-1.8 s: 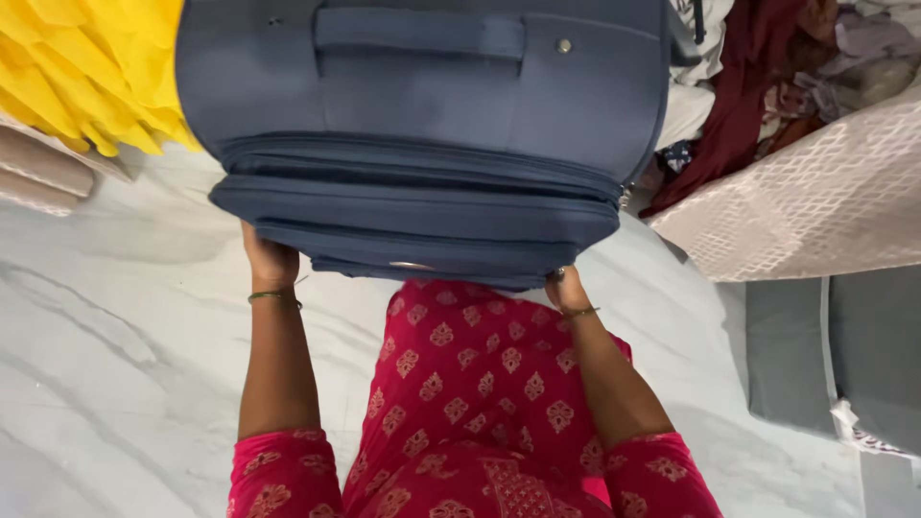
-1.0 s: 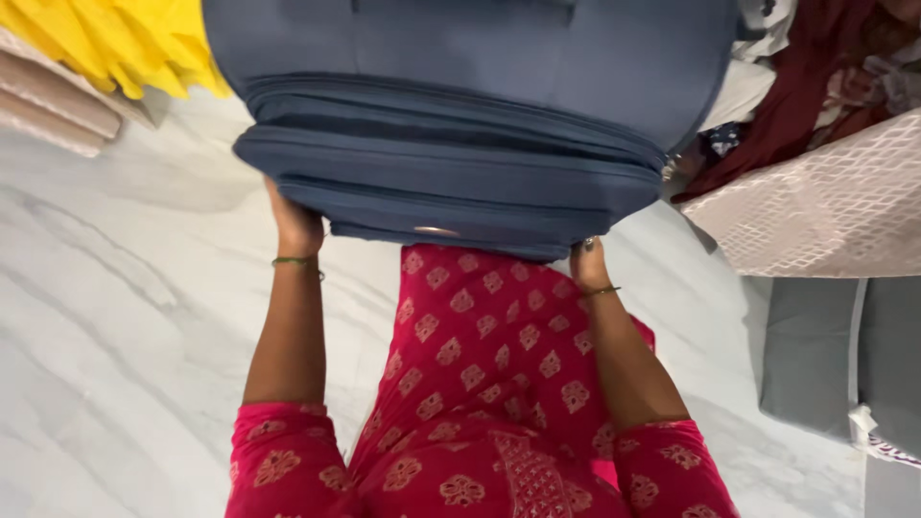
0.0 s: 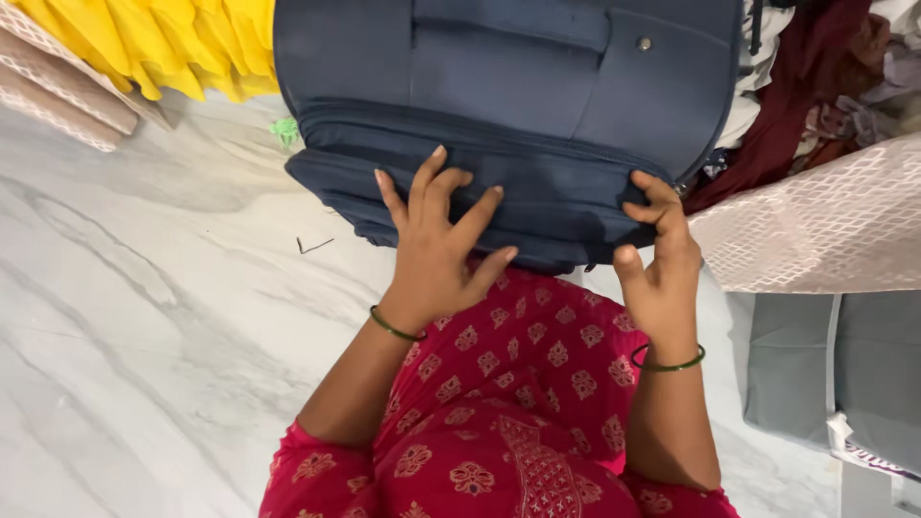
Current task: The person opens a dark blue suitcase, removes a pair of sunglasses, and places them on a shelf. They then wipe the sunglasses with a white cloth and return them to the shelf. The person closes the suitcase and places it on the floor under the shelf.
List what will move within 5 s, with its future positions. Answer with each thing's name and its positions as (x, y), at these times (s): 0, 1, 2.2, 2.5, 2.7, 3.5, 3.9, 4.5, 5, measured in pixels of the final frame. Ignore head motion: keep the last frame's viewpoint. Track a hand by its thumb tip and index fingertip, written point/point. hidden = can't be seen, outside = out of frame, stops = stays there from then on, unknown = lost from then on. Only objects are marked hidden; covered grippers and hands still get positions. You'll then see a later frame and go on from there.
dark blue suitcase: (497, 121) (477, 113) (501, 145) (514, 149) (506, 130) (509, 104) (508, 104) (508, 106) (502, 110)
left hand: (518, 248)/(499, 190) (604, 173)/(587, 158) (391, 158)/(333, 123) (320, 191)/(312, 172) (333, 212)/(350, 202) (379, 224)/(385, 228) (377, 226)/(381, 223) (371, 224)/(376, 221) (361, 218)/(364, 206)
right hand: (615, 244)/(632, 209) (635, 220)/(637, 221) (650, 230)/(690, 202) (576, 198)/(592, 165) (579, 187)/(589, 168) (592, 176)/(598, 164) (589, 183)/(599, 165) (586, 177)/(597, 170) (591, 170)/(600, 164)

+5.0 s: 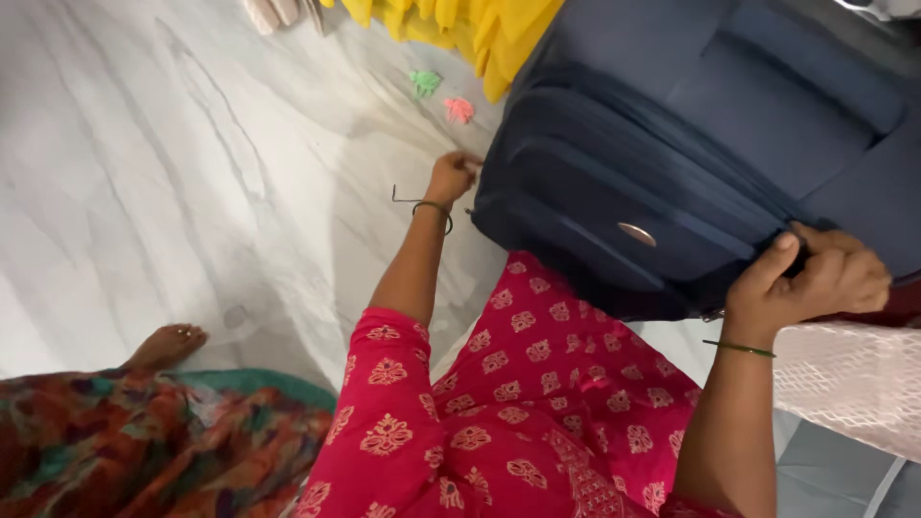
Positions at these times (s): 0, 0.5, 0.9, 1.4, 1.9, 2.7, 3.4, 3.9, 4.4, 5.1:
dark blue suitcase: (694, 147) (680, 151) (672, 150) (718, 168) (729, 177) (723, 154) (638, 138) (686, 146) (709, 166) (707, 173)
left hand: (473, 172)/(482, 163) (561, 57)/(571, 51) (746, 221)/(767, 193) (710, 209)/(721, 161) (727, 209)/(744, 153) (843, 306)/(829, 281) (862, 310)/(837, 281) (827, 345)/(847, 271) (711, 274)/(757, 190) (707, 295)/(759, 189)
right hand: (790, 241)/(786, 240) (769, 238)/(771, 235) (738, 227)/(765, 217) (746, 223)/(749, 224) (842, 295)/(839, 308) (823, 331)/(829, 349) (644, 318)/(641, 311) (739, 327)/(735, 323) (773, 339)/(757, 343) (764, 328)/(746, 334)

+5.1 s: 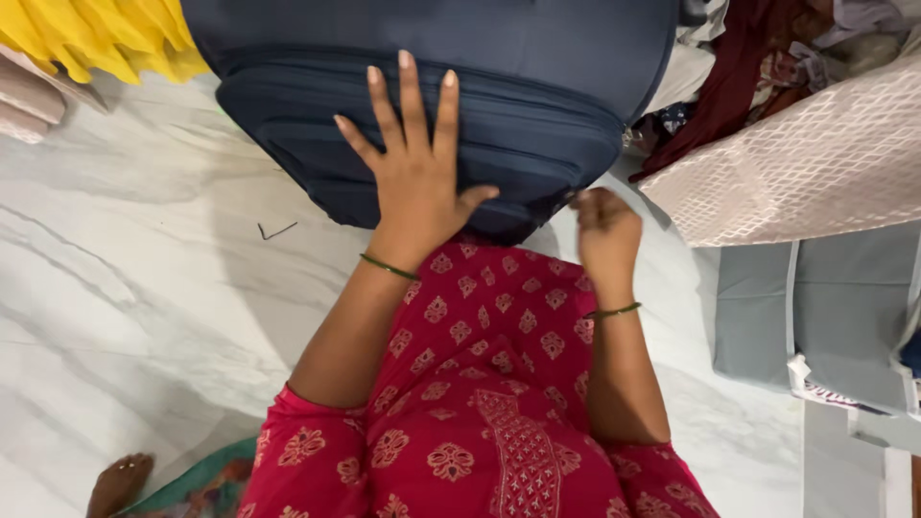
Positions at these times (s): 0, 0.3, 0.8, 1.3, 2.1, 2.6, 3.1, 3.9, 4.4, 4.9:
dark blue suitcase: (429, 81) (434, 82) (421, 89) (421, 77) (422, 80) (387, 66) (402, 80) (422, 96) (421, 97) (412, 96)
left hand: (500, 192)/(455, 75) (510, 203)/(494, 100) (477, 168)/(483, 157) (275, 141)/(272, 131) (241, 127)/(230, 126) (339, 113)/(335, 102) (334, 120)/(321, 75) (334, 114)/(325, 73) (333, 111)/(321, 71) (550, 169)/(541, 157)
right hand: (583, 188)/(577, 201) (534, 163)/(543, 168) (497, 184)/(522, 173) (483, 221)/(505, 222) (414, 183)/(441, 124) (358, 135)/(380, 108) (357, 127)/(372, 128) (546, 141)/(566, 158) (573, 164)/(593, 172) (580, 158)/(598, 133)

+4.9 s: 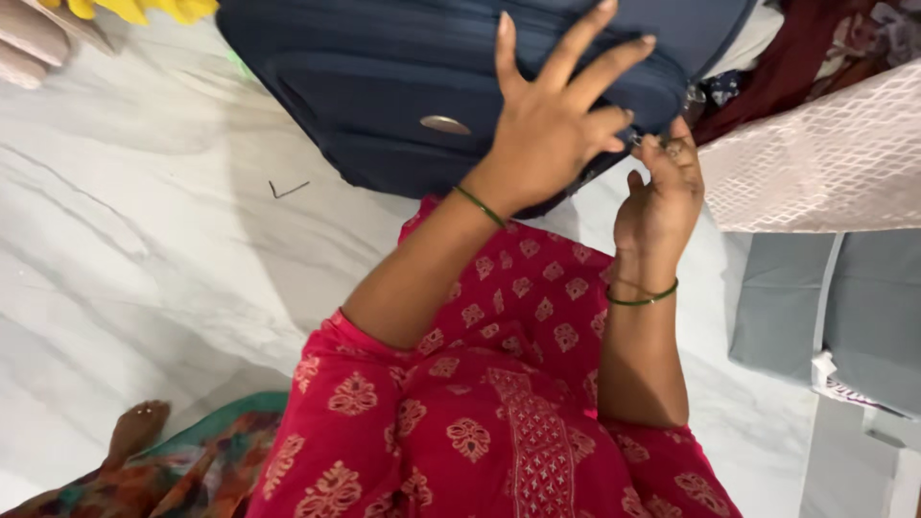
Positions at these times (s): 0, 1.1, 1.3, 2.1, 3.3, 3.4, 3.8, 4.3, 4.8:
dark blue suitcase: (475, 55) (480, 32) (472, 32) (472, 47) outside outside outside outside outside
left hand: (622, 149)/(613, 134) (623, 146)/(605, 142) (617, 126)/(602, 135) (423, 77)/outside outside outside outside outside (271, 71)/(220, 12)
right hand: (652, 139)/(672, 112) (639, 150)/(646, 170) (622, 172)/(649, 175) (564, 139)/(610, 68) (566, 37)/outside (559, 31)/outside outside outside (585, 59)/outside

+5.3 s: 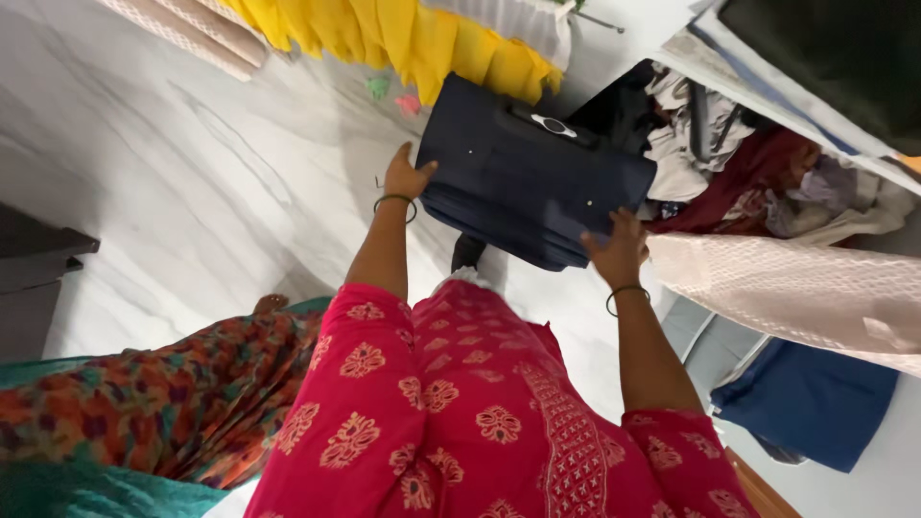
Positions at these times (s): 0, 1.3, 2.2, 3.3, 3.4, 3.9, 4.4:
dark blue suitcase: (530, 176) (520, 165) (524, 170) (483, 163) (482, 162) (488, 157) (500, 161)
left hand: (437, 163)/(408, 139) (436, 132)/(421, 102) (482, 198)/(435, 201) (539, 193)/(486, 137) (540, 192)/(487, 137) (522, 186)/(445, 159) (508, 170)/(455, 143)
right hand: (585, 235)/(615, 209) (591, 213)/(629, 191) (541, 186)/(552, 168) (520, 129)/(530, 119) (523, 129)/(533, 121) (538, 169)/(574, 114) (624, 135)/(666, 104)

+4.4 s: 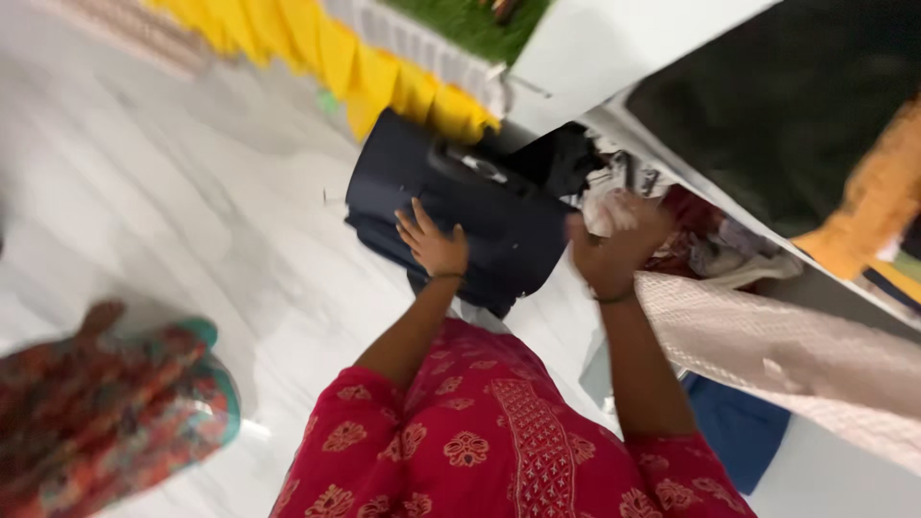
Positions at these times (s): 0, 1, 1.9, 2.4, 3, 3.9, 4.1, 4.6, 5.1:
folded orange garment: (875, 194) (875, 194) (875, 194) (857, 216) (852, 221) (878, 211) (870, 206) (825, 219) (844, 228)
left hand: (464, 225)/(414, 194) (750, 170)/(792, 134) (846, 178)/(864, 92) (868, 175)/(881, 92) (861, 185)/(880, 96) (796, 274)/(773, 280) (799, 243)/(769, 242) (760, 231)/(740, 230) (792, 239)/(766, 238)
right hand: (573, 216)/(612, 195) (777, 225)/(830, 173) (703, 429)/(712, 418) (844, 182)/(899, 151) (834, 196)/(873, 163) outside (860, 299)/(881, 266) (848, 295)/(850, 269) (818, 308)/(872, 270)

